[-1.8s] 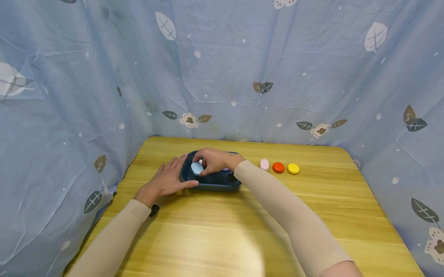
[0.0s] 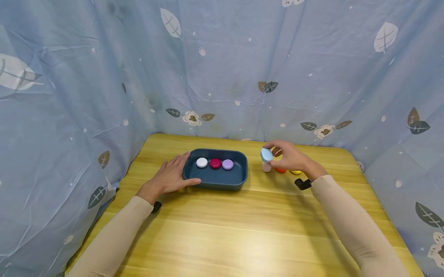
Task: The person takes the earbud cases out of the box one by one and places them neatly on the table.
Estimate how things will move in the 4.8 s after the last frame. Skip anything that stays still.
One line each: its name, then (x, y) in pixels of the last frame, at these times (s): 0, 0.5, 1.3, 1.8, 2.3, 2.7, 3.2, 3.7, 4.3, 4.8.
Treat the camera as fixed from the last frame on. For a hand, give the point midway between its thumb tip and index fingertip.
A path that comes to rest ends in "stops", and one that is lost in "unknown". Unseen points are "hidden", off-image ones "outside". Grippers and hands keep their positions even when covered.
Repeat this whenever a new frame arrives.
light blue earbud case: (266, 155) (288, 157) (309, 163) (312, 170) stops
right hand: (264, 156) (285, 158) (305, 165) (308, 170) (307, 170) (302, 164) (290, 159) (273, 156) (252, 157) (231, 156)

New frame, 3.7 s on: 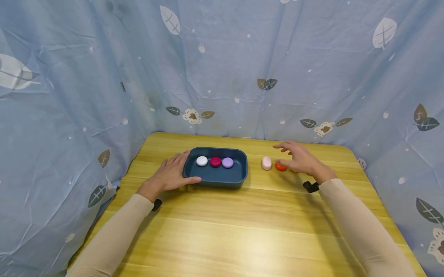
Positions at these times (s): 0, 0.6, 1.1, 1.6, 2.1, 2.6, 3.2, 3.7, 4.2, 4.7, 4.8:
white earbud case: (202, 161) (202, 161) (202, 161) (202, 161) (202, 161) (201, 162) (203, 167) (203, 169) (203, 165) (209, 163) (212, 162)
right hand: (273, 154) (252, 155) (231, 154) (211, 156) (201, 161) (200, 164) (200, 167) (200, 170) (200, 166) (206, 165) (209, 165)

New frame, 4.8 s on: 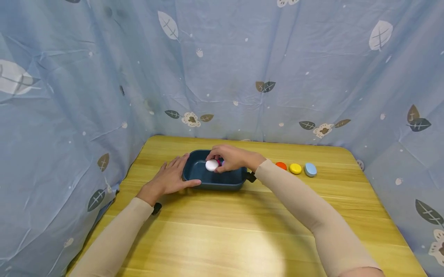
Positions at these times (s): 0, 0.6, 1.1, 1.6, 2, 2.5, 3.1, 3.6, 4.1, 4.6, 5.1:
white earbud case: (212, 165) (229, 164) (244, 164) (259, 170) (266, 176) (267, 180) stops
right hand: (208, 167) (226, 166) (241, 167) (256, 172) (263, 178) (264, 182) (264, 181) (258, 174) (245, 168) (235, 163) (222, 159)

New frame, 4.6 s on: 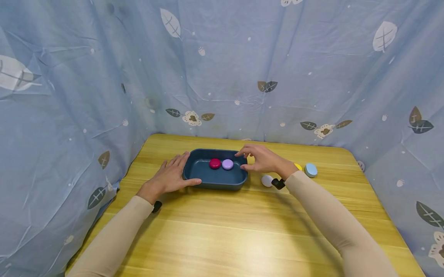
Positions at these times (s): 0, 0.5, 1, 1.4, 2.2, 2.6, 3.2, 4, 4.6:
magenta earbud case: (215, 164) (215, 164) (215, 164) (214, 164) (215, 169) (214, 169) (215, 162) (231, 159) (256, 162)
right hand: (236, 163) (222, 158) (210, 161) (210, 166) (211, 170) (210, 170) (211, 163) (228, 160) (254, 163)

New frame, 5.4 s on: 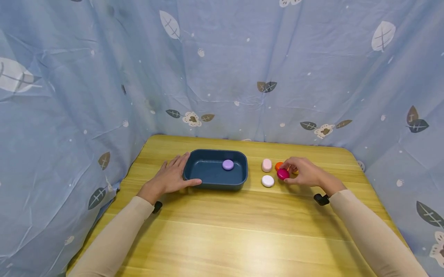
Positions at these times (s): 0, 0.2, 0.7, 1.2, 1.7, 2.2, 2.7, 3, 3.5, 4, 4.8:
right hand: (281, 176) (283, 180) (282, 183) (281, 175) (264, 165) (244, 161) (229, 159) (221, 159) (220, 165) (217, 168) (218, 170)

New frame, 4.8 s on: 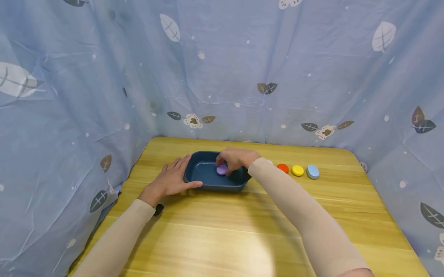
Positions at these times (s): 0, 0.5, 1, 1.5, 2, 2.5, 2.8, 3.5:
lavender earbud case: (222, 169) (219, 172) (218, 169) (219, 165) (229, 163) (247, 163) (261, 165) (292, 172)
right hand: (219, 172) (215, 173) (215, 172) (215, 168) (225, 165) (244, 164) (259, 167) (289, 175)

